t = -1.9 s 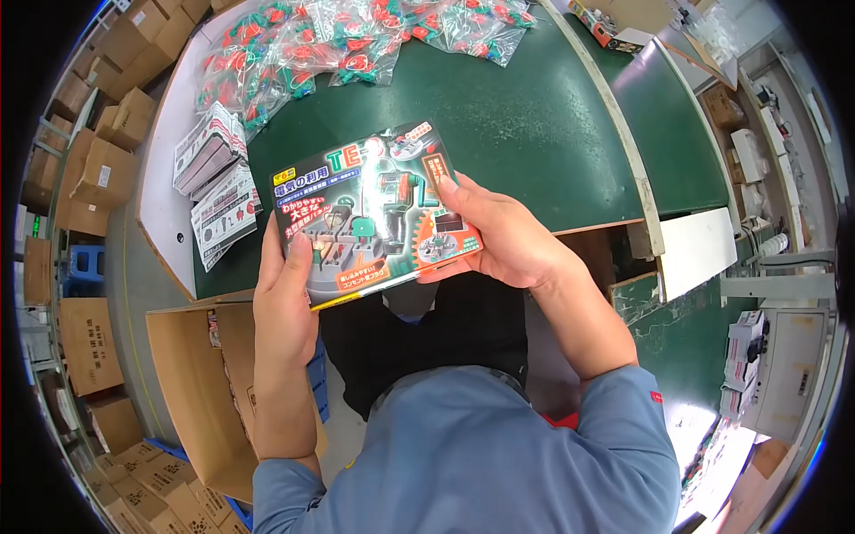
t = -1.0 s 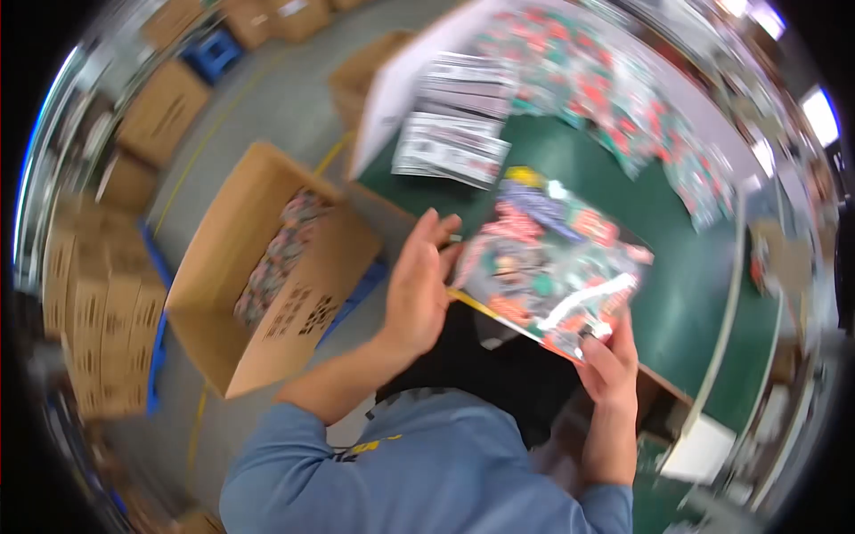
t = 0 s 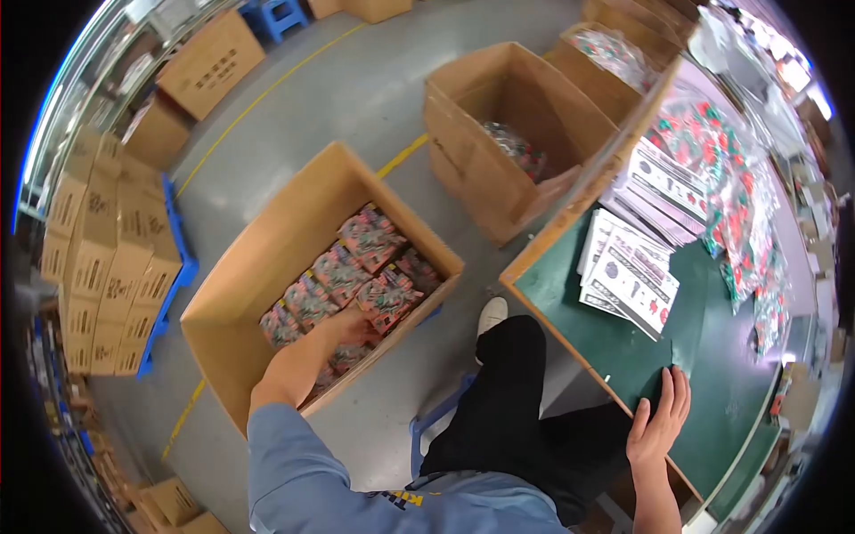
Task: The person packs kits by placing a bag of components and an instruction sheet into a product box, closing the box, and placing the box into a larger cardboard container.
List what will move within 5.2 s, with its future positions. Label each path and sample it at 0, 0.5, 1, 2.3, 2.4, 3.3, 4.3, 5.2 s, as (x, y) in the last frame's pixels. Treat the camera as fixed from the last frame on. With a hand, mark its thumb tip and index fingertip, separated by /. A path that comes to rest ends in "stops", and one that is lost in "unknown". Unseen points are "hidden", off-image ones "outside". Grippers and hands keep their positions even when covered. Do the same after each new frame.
printed TE-3 kit box: (795, 400) (795, 400) (792, 415) (746, 401) stops
clear bag of red and green parts: hidden hidden hidden hidden (777, 276) (790, 334) (735, 409) (747, 421)
printed instruction sheet: (633, 282) (633, 282) (633, 282) (633, 282) (633, 282) (633, 282) (656, 285) (660, 287)
left hand: (377, 310)/(380, 312) (388, 272)/(382, 271) (369, 317)/(367, 308) (751, 330)/(761, 312) (748, 329)/(761, 315) (797, 329)/(791, 320) (652, 336)/(681, 301) (634, 326)/(647, 311)
right hand: (651, 399)/(672, 370) (677, 410)/(696, 388) (767, 417)/(771, 420) (750, 432)/(740, 431) (750, 433)/(740, 431) (745, 432)/(738, 432) (759, 454)/(758, 447) (754, 425)/(758, 408)

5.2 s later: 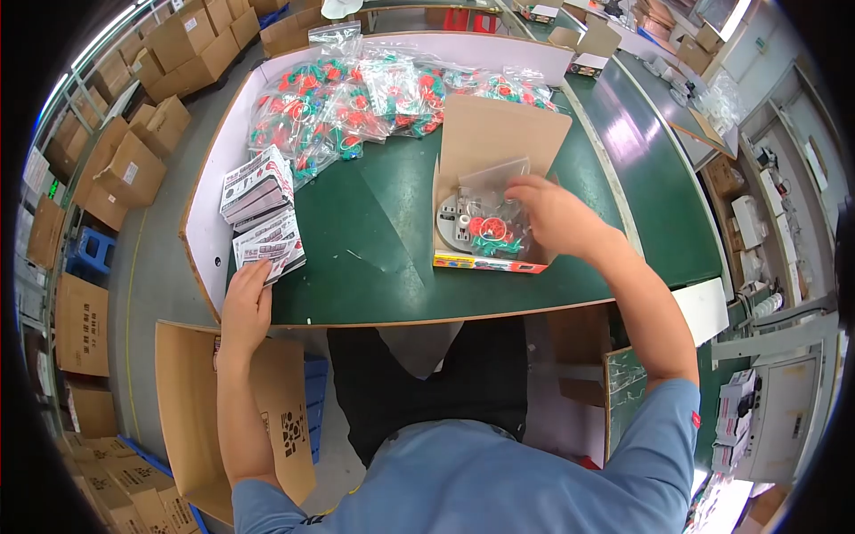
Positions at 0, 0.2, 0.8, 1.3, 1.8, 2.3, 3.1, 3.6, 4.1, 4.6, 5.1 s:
printed TE-3 kit box: (496, 198) (496, 198) (496, 198) (496, 204) (490, 236) stops
clear bag of red and green parts: (493, 214) (493, 214) (515, 248) (515, 248) hidden hidden hidden hidden hidden hidden hidden
printed instruction sheet: (269, 244) (270, 245) (507, 210) (494, 216) hidden hidden hidden hidden hidden hidden hidden
left hand: (264, 283)/(268, 266) (253, 282)/(257, 264) (491, 227)/(494, 205) (443, 190)/(444, 177) (434, 215)/(457, 216) (453, 287)/(461, 242) (457, 280)/(462, 245) (455, 271)/(467, 251) (441, 273)/(457, 253) (437, 281)/(463, 267) (443, 285)/(463, 269)
right hand: (528, 203)/(510, 188) (519, 225)/(506, 206) (606, 222)/(600, 209) (527, 218)/(537, 193) (532, 232)/(521, 209) (511, 288)/(499, 248) (519, 279)/(505, 242) (517, 277)/(503, 250) (510, 286)/(504, 255) (511, 291)/(502, 262) (514, 294)/(507, 266)

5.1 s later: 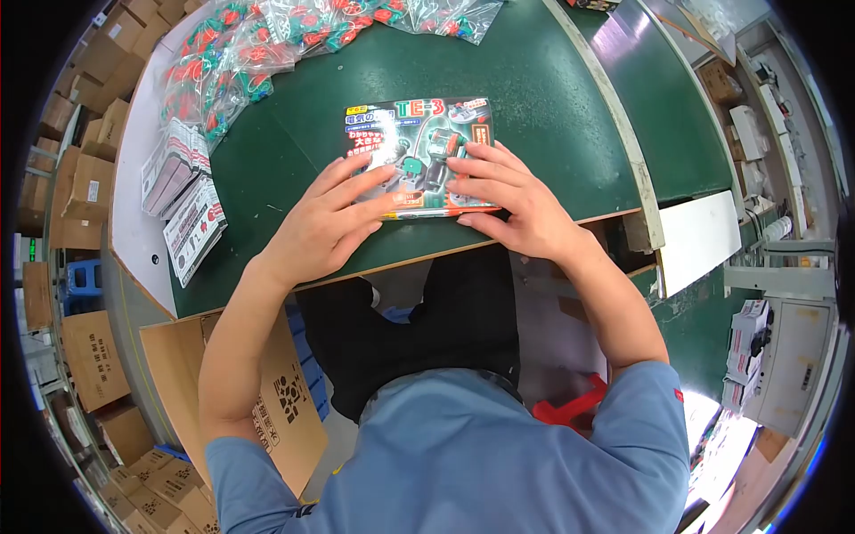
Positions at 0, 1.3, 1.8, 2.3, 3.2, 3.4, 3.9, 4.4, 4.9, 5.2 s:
printed TE-3 kit box: (421, 158) (276, 202) (230, 384) (221, 415) (263, 370) hidden hidden hidden hidden hidden
printed TE-3 kit box: (594, 4) (594, 4) (594, 4) (594, 4) (594, 4) (594, 4) (633, 15) (606, 19) (434, 100) (429, 92)
clear bag of red and green parts: hidden hidden hidden hidden hidden hidden (247, 46) (247, 46) (269, 33) (209, 16)
left hand: (373, 227)/(392, 203) (277, 246)/(280, 205) (220, 405)/(206, 380) (216, 438)/(206, 419) (263, 376)/(275, 383) (259, 373)/(264, 379) (201, 413)/(206, 407) (207, 332)/(204, 319) (295, 29)/(291, 38) outside
right hand: (470, 224)/(452, 188) (346, 291)/(315, 257) (225, 364)/(205, 308) (226, 410)/(202, 360) (270, 251)/(262, 206) (277, 256)/(255, 211) (604, 48)/(622, 43) (609, 104)/(612, 102) (511, 197)/(516, 181) (531, 208)/(546, 170)

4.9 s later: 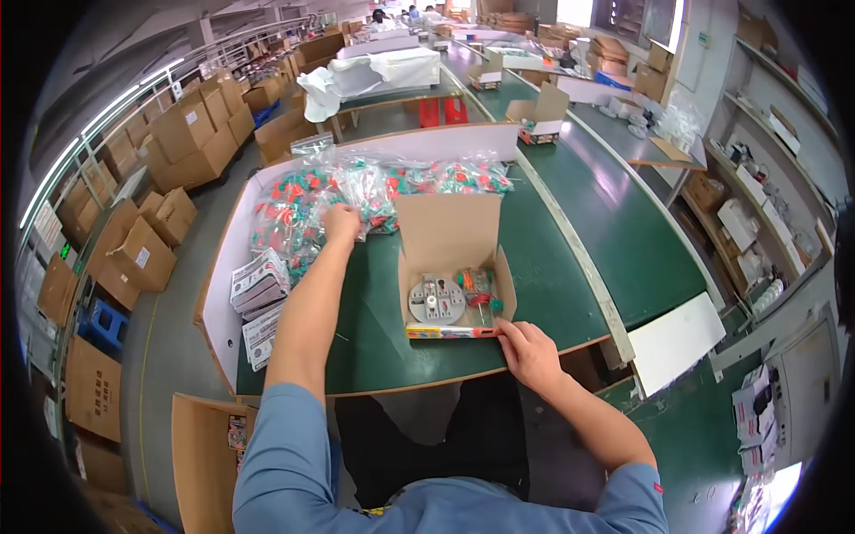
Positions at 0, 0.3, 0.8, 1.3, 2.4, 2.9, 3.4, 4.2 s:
printed TE-3 kit box: (454, 278) (451, 273) (451, 273) (451, 273) (451, 273) (450, 279) (455, 296) (445, 305)
clear bag of red and green parts: (345, 207) (337, 204) (441, 292) (441, 281) (450, 312) (450, 312) hidden hidden
printed instruction sheet: (265, 335) (265, 335) (265, 335) (265, 335) (442, 289) (452, 293) hidden hidden
left hand: (362, 209)/(358, 214) (327, 186)/(332, 184) (341, 335)/(338, 323) (373, 355)/(368, 341) (435, 311)/(439, 293) (419, 311)/(426, 293) (415, 284)/(427, 278) (432, 351)/(431, 313)
right hand: (501, 336)/(504, 325) (513, 341)/(518, 315) (450, 295)/(445, 300) (436, 316)/(434, 290) (523, 289)/(524, 280) (477, 300)/(478, 285) (493, 273)/(489, 259) (473, 343)/(461, 313)

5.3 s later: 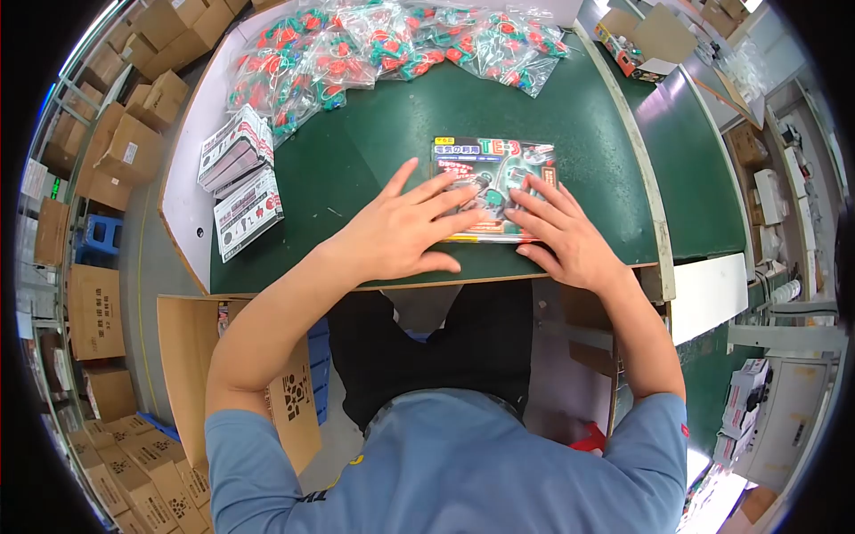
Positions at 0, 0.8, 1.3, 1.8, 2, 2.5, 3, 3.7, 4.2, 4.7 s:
printed TE-3 kit box: (493, 190) (497, 188) (503, 190) (497, 190) (492, 193) (417, 204) (254, 326) (279, 342) hidden hidden
printed TE-3 kit box: (644, 45) (644, 45) (644, 45) (644, 45) (644, 45) (644, 45) (644, 45) (644, 45) (644, 45) (689, 106)
left hand: (449, 247)/(473, 217) (449, 253)/(471, 226) (460, 180)/(464, 149) (475, 139)/(475, 142) (469, 139)/(471, 143) (289, 254)/(319, 222) (257, 363)/(255, 349) (284, 353)/(281, 354) (274, 362)/(275, 365) (193, 374)/(195, 368)
right hand: (525, 245)/(508, 213) (523, 244)/(506, 217) (538, 161)/(542, 129) (517, 140)/(514, 145) (513, 145)/(513, 143) (475, 167)/(505, 130) (501, 179)/(495, 135) (473, 213)/(466, 178) (434, 236)/(430, 196) (663, 150)/(683, 143)

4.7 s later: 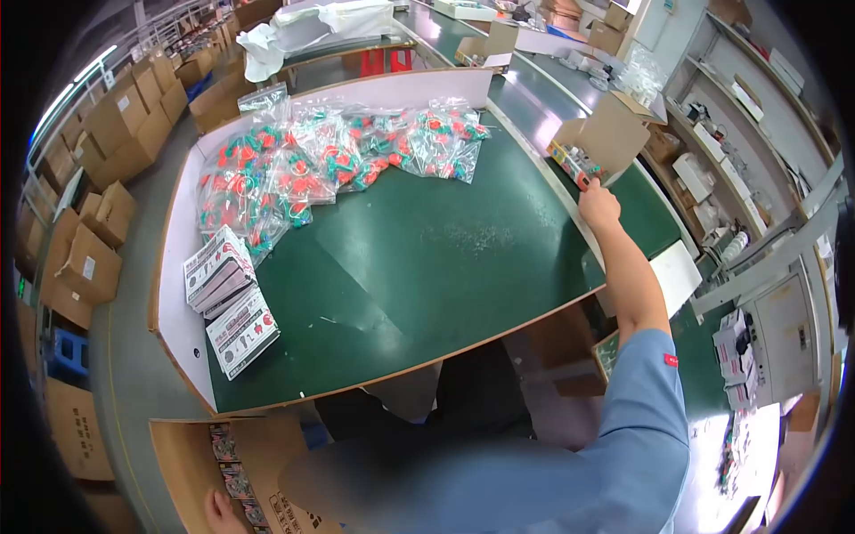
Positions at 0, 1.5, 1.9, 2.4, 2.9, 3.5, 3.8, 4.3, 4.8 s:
printed TE-3 kit box: (596, 146) (465, 235) (457, 236) (457, 235) (457, 235) (457, 235) (457, 235) (452, 242) (460, 273)
clear bag of red and green parts: (301, 178) (336, 187) (474, 251) (458, 260) (445, 252) (478, 279) (478, 279) (478, 279) hidden
printed instruction sheet: (242, 332) (242, 332) (242, 332) (242, 332) (245, 328) (442, 248) (453, 248) (453, 248) hidden
left hand: (215, 492)/(214, 487) (296, 153)/(297, 146) (463, 216)/(463, 208) (466, 223)/(460, 201) (243, 368)/(239, 351) (419, 272)/(425, 253) (394, 262)/(392, 245) (401, 237)/(405, 220) (441, 310)/(445, 280)
right hand: (584, 190)/(599, 177) (470, 298)/(502, 272) (478, 314)/(503, 287) (468, 272)/(470, 242) (438, 281)/(443, 244) (530, 235)/(526, 224) (519, 241)/(515, 228) (492, 222)/(486, 208) (490, 282)/(479, 262)

